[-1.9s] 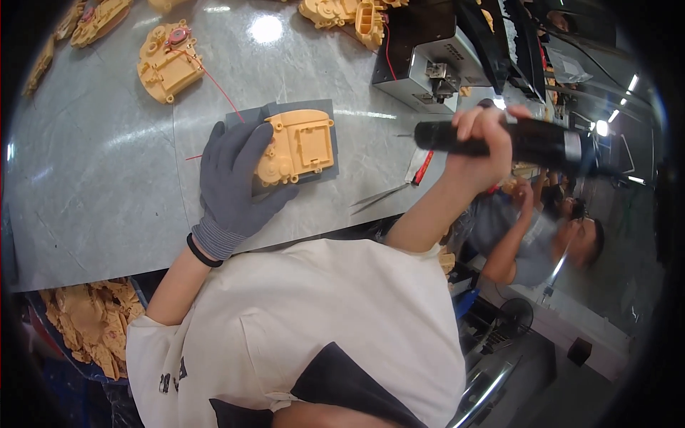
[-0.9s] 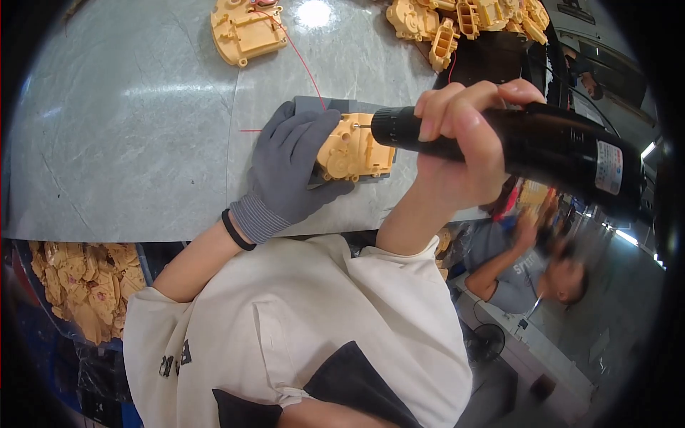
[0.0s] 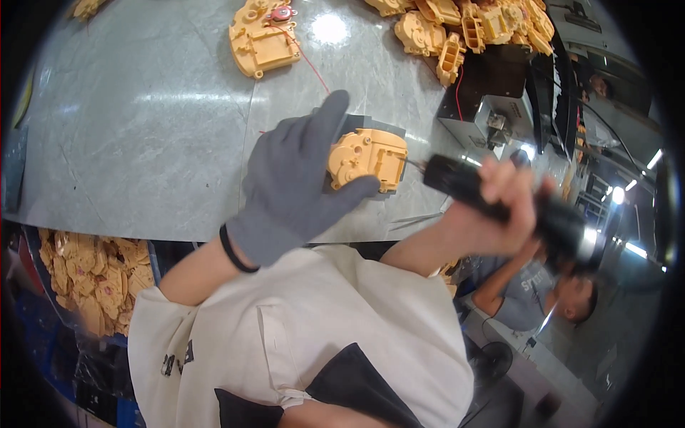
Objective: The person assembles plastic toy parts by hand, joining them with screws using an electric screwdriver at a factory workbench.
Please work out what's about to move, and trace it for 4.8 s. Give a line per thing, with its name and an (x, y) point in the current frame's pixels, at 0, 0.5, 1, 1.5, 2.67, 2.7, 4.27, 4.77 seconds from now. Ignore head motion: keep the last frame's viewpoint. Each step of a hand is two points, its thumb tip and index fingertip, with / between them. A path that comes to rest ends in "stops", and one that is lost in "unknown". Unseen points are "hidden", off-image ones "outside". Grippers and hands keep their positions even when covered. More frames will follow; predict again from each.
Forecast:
black electric screwdriver: (512, 208) (515, 232) (500, 247) (473, 222) (473, 223) (473, 223) (533, 173) (522, 221)
orange plastic toy housing: (366, 160) (71, 258) hidden hidden hidden hidden hidden hidden
orange plastic toy housing: (264, 37) (264, 37) (300, 46) (340, 76) (378, 165) (378, 164) (360, 158) (360, 155)
left hand: (363, 178)/(333, 93) (73, 269)/(61, 272) (252, 62)/(288, 36) (305, 82)/(339, 57) (358, 140)/(350, 109) (360, 137)/(354, 104) (336, 182)/(354, 123) (334, 181)/(354, 123)
right hand: (523, 205)/(551, 181) (526, 223)/(542, 210) (509, 238)/(527, 223) (460, 202)/(487, 189) (458, 202)/(482, 187) (458, 202)/(482, 187) (523, 144)/(540, 148) (522, 201)/(539, 198)

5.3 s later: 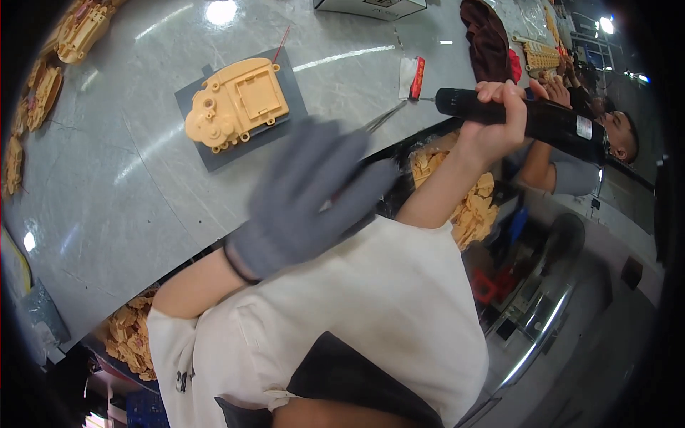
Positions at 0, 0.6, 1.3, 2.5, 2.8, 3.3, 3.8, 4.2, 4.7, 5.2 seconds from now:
black electric screwdriver: (521, 118) (522, 114) (501, 80) outside outside (409, 79) (361, 40) (376, 44) outside outside
left hand: (350, 193)/(356, 131) (368, 172)/(385, 129) (373, 171)/(388, 128) (236, 140)/(193, 87) (242, 140)/(207, 86) (243, 131)/(203, 79) (244, 133)/(205, 83) (243, 134)/(205, 82) (236, 145)/(210, 87) (240, 136)/(207, 81)
right hand: (503, 83)/(524, 74) (508, 85)/(529, 80) (478, 50)/(500, 52) outside outside (326, 75)/outside (256, 67)/outside (269, 74)/outside outside outside

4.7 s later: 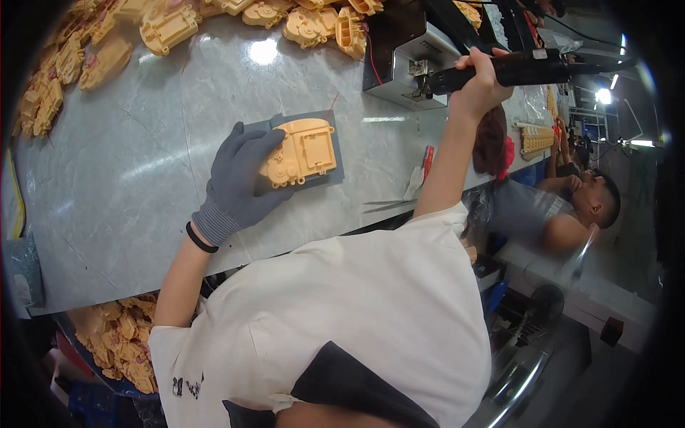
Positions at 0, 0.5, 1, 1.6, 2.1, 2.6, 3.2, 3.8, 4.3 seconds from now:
black electric screwdriver: (498, 72) (521, 95) (488, 91) (498, 69) (414, 198) (381, 157) (426, 151) (492, 90) (496, 66)
left hand: (282, 188)/(280, 133) (289, 181)/(280, 127) (288, 182)/(278, 128) (291, 183)/(281, 130) stops
right hand: (480, 51)/(498, 51) (501, 66)/(523, 66) (460, 68)/(479, 64) (475, 49)/(493, 47) (351, 186)/(410, 113) (300, 159)/(330, 110) (355, 149)/(391, 100) (463, 71)/(480, 64) (470, 46)/(489, 47)

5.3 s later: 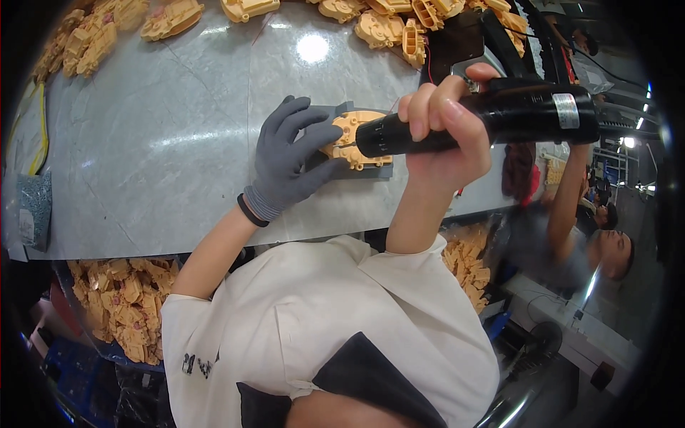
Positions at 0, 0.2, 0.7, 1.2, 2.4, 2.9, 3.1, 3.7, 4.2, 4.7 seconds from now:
black electric screwdriver: (479, 118) (473, 116) (472, 116) (473, 119) (491, 94) (467, 77) (464, 77) (462, 106) (488, 139) (464, 131)
orange plastic toy housing: (356, 139) (354, 139) (356, 139) (356, 139) (357, 139) (358, 139) (358, 142) (374, 139) (159, 311) hidden
left hand: (337, 162)/(337, 128) (337, 163)/(337, 133) (331, 153)/(332, 138) (327, 150)/(331, 135) (347, 160)/(332, 111) (348, 165)/(337, 112) (350, 167)/(339, 114) (371, 139)/(356, 107) (155, 304)/(137, 307) (158, 312)/(148, 326)
right hand: (456, 108)/(472, 61) (453, 106)/(468, 58) (446, 105)/(465, 57) (458, 104)/(475, 58) (444, 74)/(475, 42) (397, 68)/(433, 43) (392, 69)/(423, 49) (469, 94)/(480, 72) (524, 130)/(530, 116) (499, 110)/(503, 94)

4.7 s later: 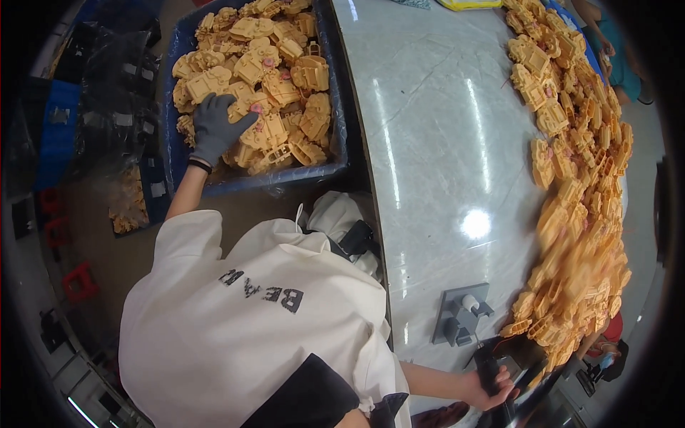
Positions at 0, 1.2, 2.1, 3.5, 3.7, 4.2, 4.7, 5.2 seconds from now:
black electric screwdriver: (491, 378) (502, 369) (507, 363) (503, 362) (504, 356) (495, 365) (491, 370) (482, 375)
left hand: (250, 115)/(228, 98) (231, 114)/(225, 95) (221, 147)/(215, 143) (221, 156)/(208, 131) (226, 154)/(210, 128) (242, 106)/(220, 70) (247, 53)/(238, 30) (244, 79)/(222, 54)
right hand: (512, 389)/(518, 387) (524, 384)/(531, 382) (529, 370)/(536, 368) (526, 371)/(536, 368) (527, 368)/(534, 364) (517, 376)/(527, 372) (516, 382)/(525, 379) (508, 390)/(516, 385)

